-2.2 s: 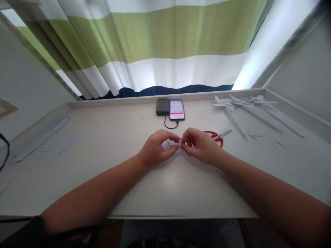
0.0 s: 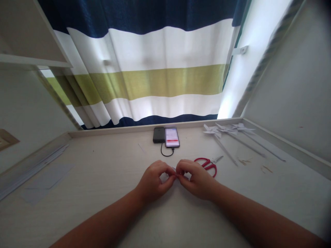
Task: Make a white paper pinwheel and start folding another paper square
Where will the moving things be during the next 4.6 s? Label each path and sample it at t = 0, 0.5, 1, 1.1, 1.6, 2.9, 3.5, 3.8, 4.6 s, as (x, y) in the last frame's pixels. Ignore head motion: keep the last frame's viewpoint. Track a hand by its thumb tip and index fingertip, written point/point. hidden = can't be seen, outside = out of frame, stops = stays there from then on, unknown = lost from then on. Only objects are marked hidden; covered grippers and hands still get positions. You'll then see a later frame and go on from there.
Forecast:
folded white paper pinwheel head: (172, 176) (175, 174) (183, 183) (187, 187) (194, 192) (196, 198) stops
red-handled scissors: (210, 165) (207, 169) (225, 159) (225, 164) (219, 173) (217, 172) (217, 173) (217, 173) (211, 163)
left hand: (173, 177)/(174, 178) (171, 173)/(170, 174) (178, 183)/(178, 184) (182, 187)/(182, 186) (188, 192)/(190, 191) (191, 196)/(192, 197) (191, 197)/(193, 198) (192, 197)/(193, 198) (189, 197)/(190, 197)
right hand: (182, 176)/(181, 178) (207, 172)/(206, 169) (236, 144)/(219, 147) (240, 146)/(218, 150) (234, 159)/(211, 154) (228, 152)/(209, 159) (226, 151)/(208, 161) (228, 154)/(208, 161) (201, 154)/(205, 160)

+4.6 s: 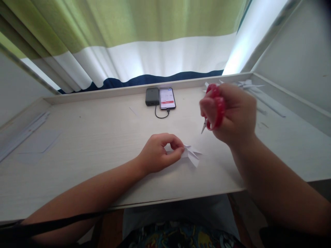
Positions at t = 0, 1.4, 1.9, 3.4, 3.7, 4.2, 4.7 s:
folded white paper pinwheel head: (187, 152) (173, 138) (173, 138) (170, 144) stops
red-handled scissors: (212, 112) (205, 120) stops
left hand: (182, 151)/(183, 152) (169, 139)/(169, 139) (169, 139)/(169, 139) (173, 138)/(169, 140) stops
right hand: (199, 104)/(203, 113) (174, 137)/(173, 140) (174, 136)/(174, 138) (172, 137)/(172, 139) stops

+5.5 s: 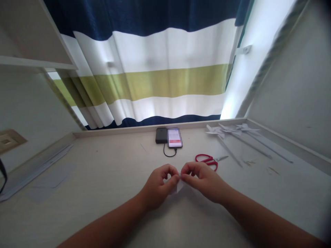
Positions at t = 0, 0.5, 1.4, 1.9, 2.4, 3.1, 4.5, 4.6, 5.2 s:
folded white paper pinwheel head: (179, 184) (178, 185) (182, 195) (185, 200) (185, 199) (184, 195) (186, 189) stops
left hand: (179, 176)/(177, 180) (174, 174)/(175, 172) (182, 191)/(182, 190) (180, 197)/(183, 197) (183, 200)/(185, 197) (180, 190)/(184, 188) (182, 182)/(181, 177) stops
right hand: (180, 177)/(181, 179) (189, 187)/(188, 188) (192, 192)/(191, 193) (193, 194)/(191, 194) (191, 195)/(191, 194) (190, 188)/(189, 190) (187, 183)/(186, 184) stops

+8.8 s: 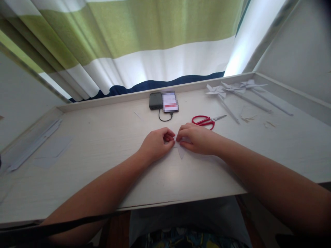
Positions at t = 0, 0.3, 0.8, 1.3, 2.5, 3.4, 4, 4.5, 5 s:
left hand: (174, 142)/(175, 138) (174, 142)/(175, 136) (175, 142)/(174, 134) (174, 142)/(173, 135) (170, 143)/(173, 144) (174, 158)/(175, 153) (175, 158)/(176, 153) (174, 153)/(177, 150) (173, 146)/(178, 141)
right hand: (183, 143)/(178, 143) (182, 143)/(177, 142) (182, 143)/(176, 143) (182, 143)/(176, 143) (181, 142)/(174, 146) (180, 142)/(174, 144) (185, 136)/(173, 133) stops

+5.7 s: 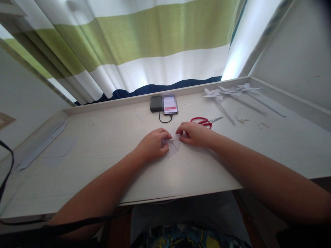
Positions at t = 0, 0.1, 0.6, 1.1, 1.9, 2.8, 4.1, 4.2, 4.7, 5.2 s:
folded white paper pinwheel head: (172, 143) (172, 143) (173, 141) (173, 141) (172, 139) (169, 134) (168, 133) (168, 133) (169, 135) (170, 136)
left hand: (166, 145)/(173, 140) (166, 144)/(172, 141) (164, 144)/(167, 143) (167, 146)/(168, 144) (171, 139)/(173, 136) (171, 137)/(172, 132) (172, 137)/(173, 134) (173, 137)/(172, 135) (171, 137)/(171, 139) (172, 139)/(172, 140)
right hand: (182, 138)/(177, 136) (181, 138)/(177, 136) (182, 136)/(178, 135) (182, 139)/(176, 137) (177, 141)/(178, 140) (174, 137)/(174, 139) (175, 137)/(176, 137) (175, 137)/(176, 137) (176, 139)/(176, 139) (177, 140)/(178, 140)

